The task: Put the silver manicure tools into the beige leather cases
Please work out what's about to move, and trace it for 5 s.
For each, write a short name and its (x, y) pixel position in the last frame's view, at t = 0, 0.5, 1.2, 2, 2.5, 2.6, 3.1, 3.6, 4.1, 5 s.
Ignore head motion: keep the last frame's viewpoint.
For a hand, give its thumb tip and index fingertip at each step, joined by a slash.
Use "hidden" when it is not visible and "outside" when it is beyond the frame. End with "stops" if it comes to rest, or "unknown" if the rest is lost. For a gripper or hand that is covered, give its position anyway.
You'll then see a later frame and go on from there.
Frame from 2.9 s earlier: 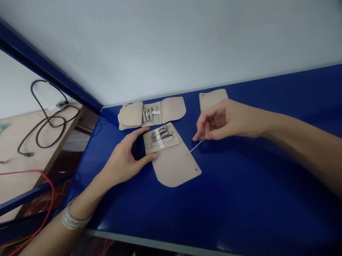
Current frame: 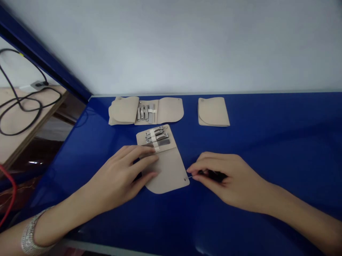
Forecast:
left hand: (153, 172)/(159, 159) (173, 172)/(182, 166) (175, 96)/(189, 81) (164, 171)/(164, 167) (166, 170)/(164, 166) stops
right hand: (197, 175)/(187, 176) (198, 173)/(190, 174) (201, 177)/(195, 177) (197, 177)/(188, 180) (198, 178)/(186, 179) (200, 179)/(187, 177) (215, 171)/(208, 165) (210, 171)/(210, 175) (210, 172)/(211, 177) (204, 176)/(206, 181)

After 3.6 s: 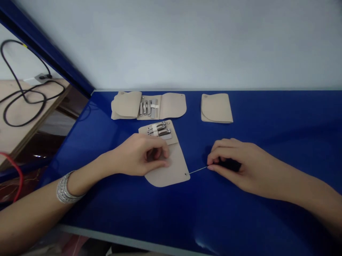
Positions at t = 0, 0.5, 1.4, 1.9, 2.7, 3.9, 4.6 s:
left hand: (168, 166)/(166, 159) (169, 166)/(165, 160) (168, 166)/(166, 159) (168, 166)/(165, 159) (169, 165)/(165, 159) (168, 166)/(165, 159) (170, 177)/(174, 171)
right hand: (212, 166)/(211, 170) (212, 167)/(212, 171) (205, 171)/(207, 176) (200, 171)/(202, 176) (191, 173)/(189, 179) (196, 169)/(192, 175) (196, 172)/(189, 174)

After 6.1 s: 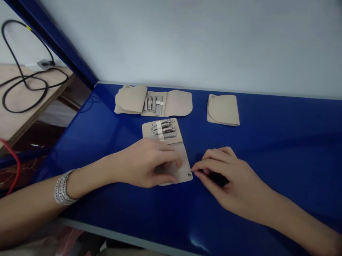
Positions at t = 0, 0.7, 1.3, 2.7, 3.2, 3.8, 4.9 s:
left hand: (175, 182)/(178, 170) (172, 180)/(178, 173) (165, 166)/(174, 167) (167, 166)/(177, 168) (167, 166)/(176, 168) (167, 166)/(177, 168) (163, 168)/(173, 169)
right hand: (200, 171)/(192, 174) (201, 169)/(194, 170) (201, 169)/(194, 170) (198, 174)/(191, 175) (196, 174)/(192, 179) (197, 174)/(195, 181) (223, 164)/(221, 169)

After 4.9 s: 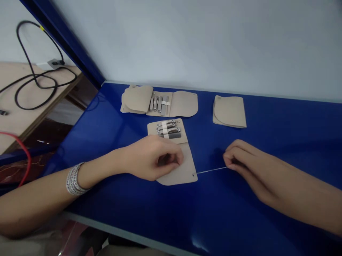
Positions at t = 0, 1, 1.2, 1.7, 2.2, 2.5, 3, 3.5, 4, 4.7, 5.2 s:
thin silver manicure pick: (212, 170) (200, 160) (199, 159) (198, 160) (197, 159) (198, 160) (197, 159) (197, 158) (197, 156) stops
left hand: (171, 166)/(181, 168) (179, 164)/(182, 165) (180, 164)/(182, 165) (183, 161)/(183, 164) (186, 154)/(178, 162) (183, 161)/(182, 162) (180, 160)/(181, 162) (182, 156)/(180, 161) (181, 158)/(180, 156) (181, 155)/(177, 158) (182, 151)/(176, 158)
right hand: (233, 164)/(230, 169) (223, 159)/(220, 165) (220, 159)/(217, 164) (213, 162)/(209, 164) (210, 165)/(209, 170) (212, 162)/(209, 165) (212, 162)/(209, 166) (211, 161)/(210, 164) (214, 159)/(212, 163) (213, 160)/(211, 163) (209, 163)/(211, 164)

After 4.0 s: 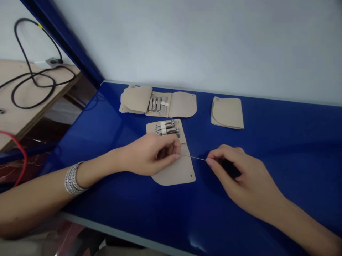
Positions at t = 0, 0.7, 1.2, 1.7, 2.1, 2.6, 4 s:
left hand: (178, 160)/(177, 158) (177, 156)/(174, 160) stops

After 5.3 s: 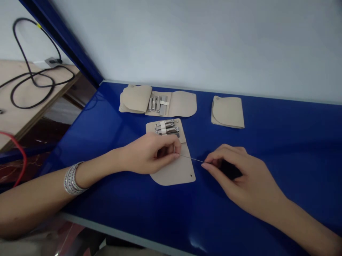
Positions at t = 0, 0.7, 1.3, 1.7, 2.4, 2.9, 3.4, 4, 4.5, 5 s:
beige leather manicure case with strapped tools: (170, 152) (170, 152) (170, 152) (169, 152) (167, 144) (167, 142) (171, 151) stops
thin silver manicure pick: (193, 159) (193, 158) (195, 160) (200, 156) (206, 160) (205, 163) (203, 169) (200, 176) (200, 175) (198, 173)
left hand: (177, 158)/(177, 158) (178, 159)/(178, 160) (179, 167)/(183, 163) (175, 183)/(182, 163) (168, 163)/(184, 153) (172, 147)/(191, 141) (175, 194)/(187, 182) (174, 197)/(188, 180) stops
right hand: (206, 164)/(207, 167) (206, 161)/(205, 164) (211, 159)/(208, 161) (218, 158)/(217, 158) (225, 159)/(227, 161) (216, 165)/(224, 173) (211, 168)/(200, 166) (207, 175)/(200, 178) (207, 175)/(201, 179) (210, 171)/(198, 173)

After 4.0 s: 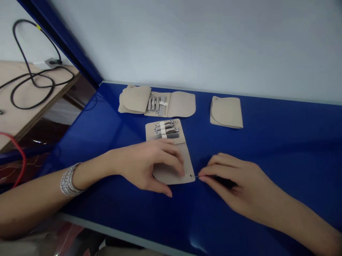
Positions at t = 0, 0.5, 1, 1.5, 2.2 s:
right hand: (206, 176)/(199, 179) (205, 175)/(200, 179) (208, 172)/(197, 174) (211, 175)/(196, 177) (213, 174)/(199, 175)

